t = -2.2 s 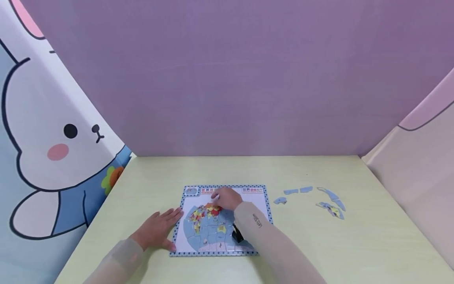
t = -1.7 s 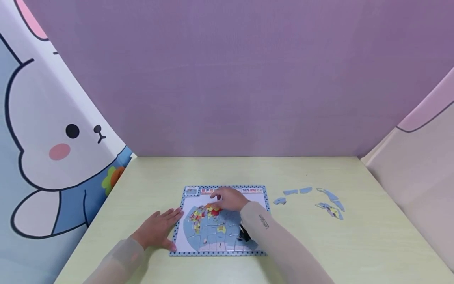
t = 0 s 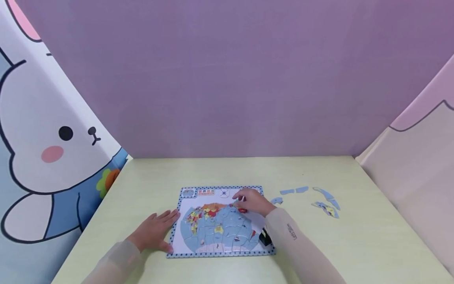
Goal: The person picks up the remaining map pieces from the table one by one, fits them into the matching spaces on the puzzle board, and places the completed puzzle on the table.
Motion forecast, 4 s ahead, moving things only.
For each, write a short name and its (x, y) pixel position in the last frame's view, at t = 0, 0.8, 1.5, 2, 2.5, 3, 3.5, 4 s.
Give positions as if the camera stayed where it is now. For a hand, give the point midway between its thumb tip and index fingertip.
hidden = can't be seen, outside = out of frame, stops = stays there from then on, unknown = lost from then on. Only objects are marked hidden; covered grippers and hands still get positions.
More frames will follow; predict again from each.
right hand: (232, 203) (244, 204) (256, 204) (268, 206) (282, 207) (294, 206) (305, 207) (315, 206)

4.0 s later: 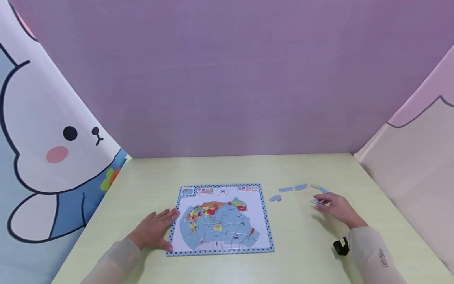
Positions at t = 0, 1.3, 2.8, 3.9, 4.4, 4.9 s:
blue and yellow map puzzle piece: (323, 204) (326, 205) (324, 204) (324, 208) (321, 210) (315, 212)
right hand: (313, 203) (326, 207) (325, 207) (324, 212) (324, 211) (318, 213)

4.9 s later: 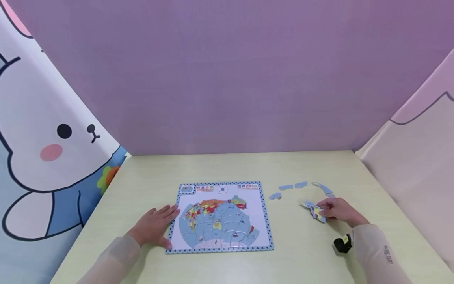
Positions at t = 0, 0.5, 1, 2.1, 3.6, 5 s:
blue and yellow map puzzle piece: (316, 211) (303, 210) (293, 211) (276, 210) (263, 213) (256, 216)
right hand: (318, 212) (305, 211) (294, 210) (278, 209) (265, 211) (258, 215)

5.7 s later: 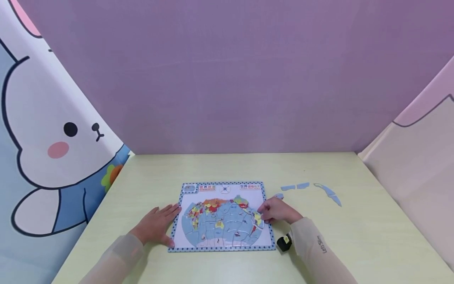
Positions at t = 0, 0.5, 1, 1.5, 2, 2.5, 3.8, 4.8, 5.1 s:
right hand: (258, 217) (259, 218) (258, 218) (257, 218) (256, 218) (254, 217) (253, 217) (269, 199) (279, 196)

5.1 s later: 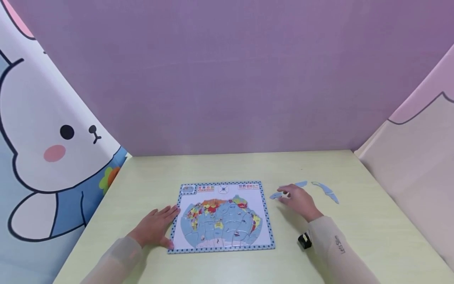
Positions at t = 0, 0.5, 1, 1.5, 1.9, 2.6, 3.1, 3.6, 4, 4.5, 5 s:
small tapered blue puzzle piece: (334, 199) (334, 199) (334, 199) (334, 199) (334, 199) (335, 196) (333, 196) (331, 197) (331, 199) (331, 200) (316, 200)
right hand: (278, 195) (298, 194) (318, 192) (331, 192) (338, 193) (334, 196) (332, 196) (333, 199) (333, 201) (333, 202) (318, 201)

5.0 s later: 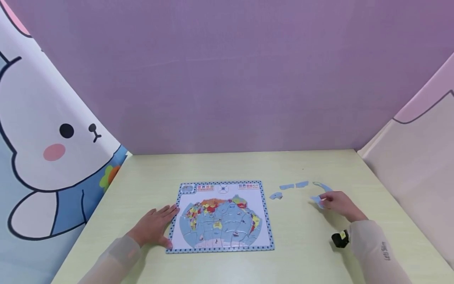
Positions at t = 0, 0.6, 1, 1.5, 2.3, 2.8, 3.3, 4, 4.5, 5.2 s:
small tapered blue puzzle piece: (317, 201) (287, 201) (276, 199) (260, 197) (256, 208) stops
right hand: (319, 202) (288, 201) (277, 200) (261, 197) (255, 209) (255, 210) (255, 211) (254, 212) (254, 212) (255, 208)

